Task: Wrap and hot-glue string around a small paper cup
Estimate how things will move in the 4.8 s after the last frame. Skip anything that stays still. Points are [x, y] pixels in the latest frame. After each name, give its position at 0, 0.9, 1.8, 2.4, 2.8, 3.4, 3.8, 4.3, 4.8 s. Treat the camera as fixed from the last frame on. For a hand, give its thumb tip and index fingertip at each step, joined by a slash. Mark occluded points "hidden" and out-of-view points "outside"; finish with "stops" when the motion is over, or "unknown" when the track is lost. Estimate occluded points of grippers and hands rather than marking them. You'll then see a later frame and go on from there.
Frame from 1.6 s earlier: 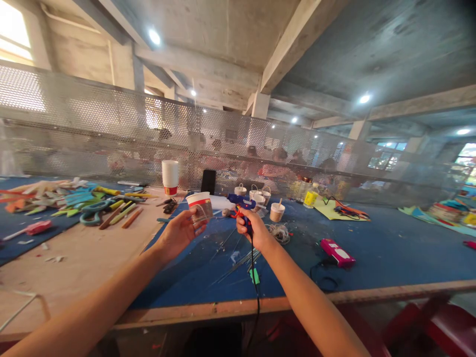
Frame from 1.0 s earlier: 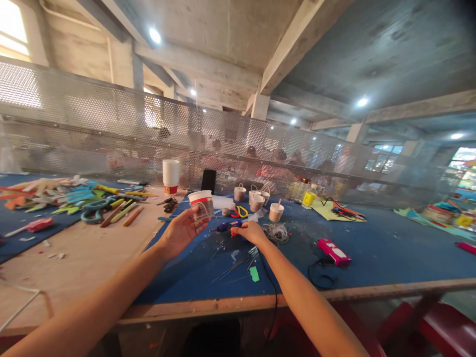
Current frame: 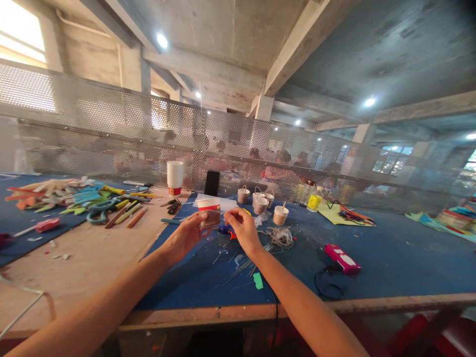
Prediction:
left hand: [208, 216]/[215, 211] [211, 219]/[218, 212] [211, 221]/[220, 214] [213, 219]/[220, 215] [217, 223]/[223, 218] [215, 221]/[222, 217] [210, 217]/[218, 215] [210, 218]/[214, 214] [210, 220]/[210, 214]
right hand: [226, 214]/[226, 218] [231, 212]/[231, 214] [229, 214]/[230, 217] [230, 214]/[232, 217] [225, 217]/[228, 220] [227, 216]/[229, 219] [231, 214]/[230, 221] [219, 229]/[215, 232] [237, 237]/[244, 240]

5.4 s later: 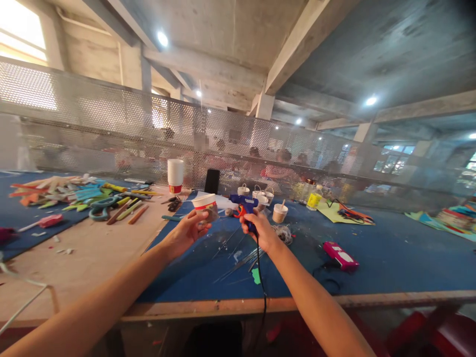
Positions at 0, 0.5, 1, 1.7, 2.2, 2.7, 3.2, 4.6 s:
blue hot glue gun: [245, 203] [238, 214] [235, 218] [234, 221] [233, 222] [234, 221] [235, 220] [239, 218]
right hand: [244, 215]/[242, 215] [234, 222]/[233, 221] [231, 226]/[232, 220] [231, 226]/[234, 224] [232, 227]/[236, 225] [233, 226]/[236, 226] [234, 225]/[237, 225] [237, 223]/[241, 223]

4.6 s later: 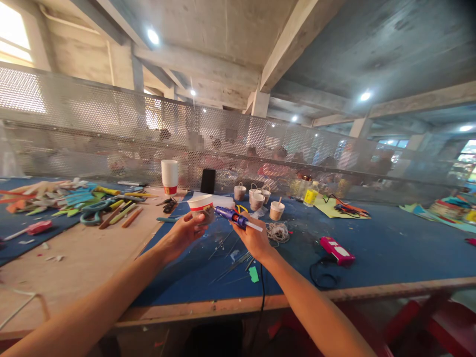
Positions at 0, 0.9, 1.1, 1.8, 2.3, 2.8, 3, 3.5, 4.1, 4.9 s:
blue hot glue gun: [234, 217] [244, 208] [237, 214] [226, 226] stops
right hand: [233, 222]/[237, 222] [241, 212]/[241, 215] [236, 219]/[238, 225] [231, 217]/[235, 220] [213, 214]/[214, 216] [220, 207]/[221, 210] stops

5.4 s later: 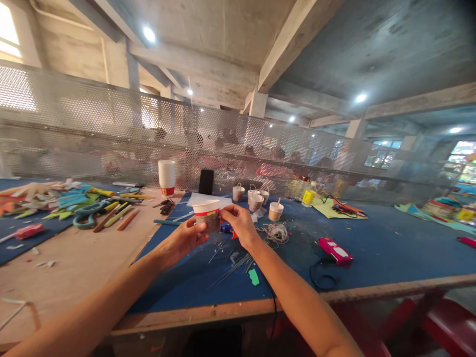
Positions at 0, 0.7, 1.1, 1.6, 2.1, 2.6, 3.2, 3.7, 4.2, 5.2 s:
right hand: [220, 211]/[222, 214] [220, 211]/[221, 215] [226, 207]/[222, 212] [217, 216]/[219, 213] [219, 218]/[212, 218] [219, 213]/[219, 214] [226, 207]/[222, 215] [213, 219]/[212, 220] [213, 220]/[211, 220] [236, 233]/[247, 241]

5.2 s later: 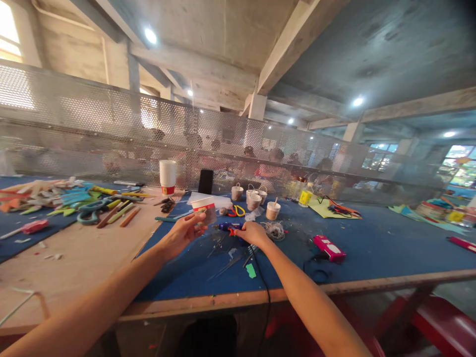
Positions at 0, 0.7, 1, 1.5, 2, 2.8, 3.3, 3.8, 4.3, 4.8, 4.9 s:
blue hot glue gun: [231, 228] [238, 204] [238, 210] [232, 217] stops
right hand: [235, 231]/[245, 239] [236, 213]/[233, 214] [231, 218]/[232, 225] [227, 225]/[227, 221] [226, 226]/[230, 222] [226, 225]/[231, 222] stops

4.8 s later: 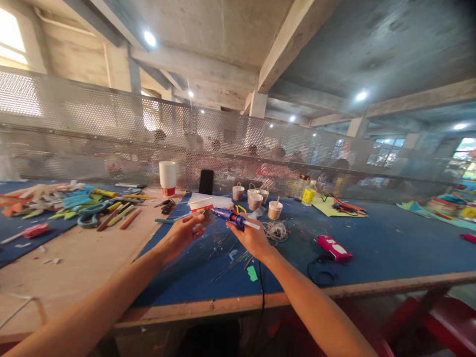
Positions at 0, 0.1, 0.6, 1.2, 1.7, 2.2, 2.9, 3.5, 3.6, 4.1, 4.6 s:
blue hot glue gun: [231, 218] [231, 218] [232, 217] [234, 213] [239, 214] [232, 229] [229, 229] [225, 229] stops
right hand: [228, 225]/[233, 222] [228, 224]/[233, 222] [229, 223]/[234, 221] [229, 222]/[231, 223] [235, 218]/[238, 225] [233, 227]/[248, 239] [210, 216]/[215, 218] [218, 215]/[219, 215] stops

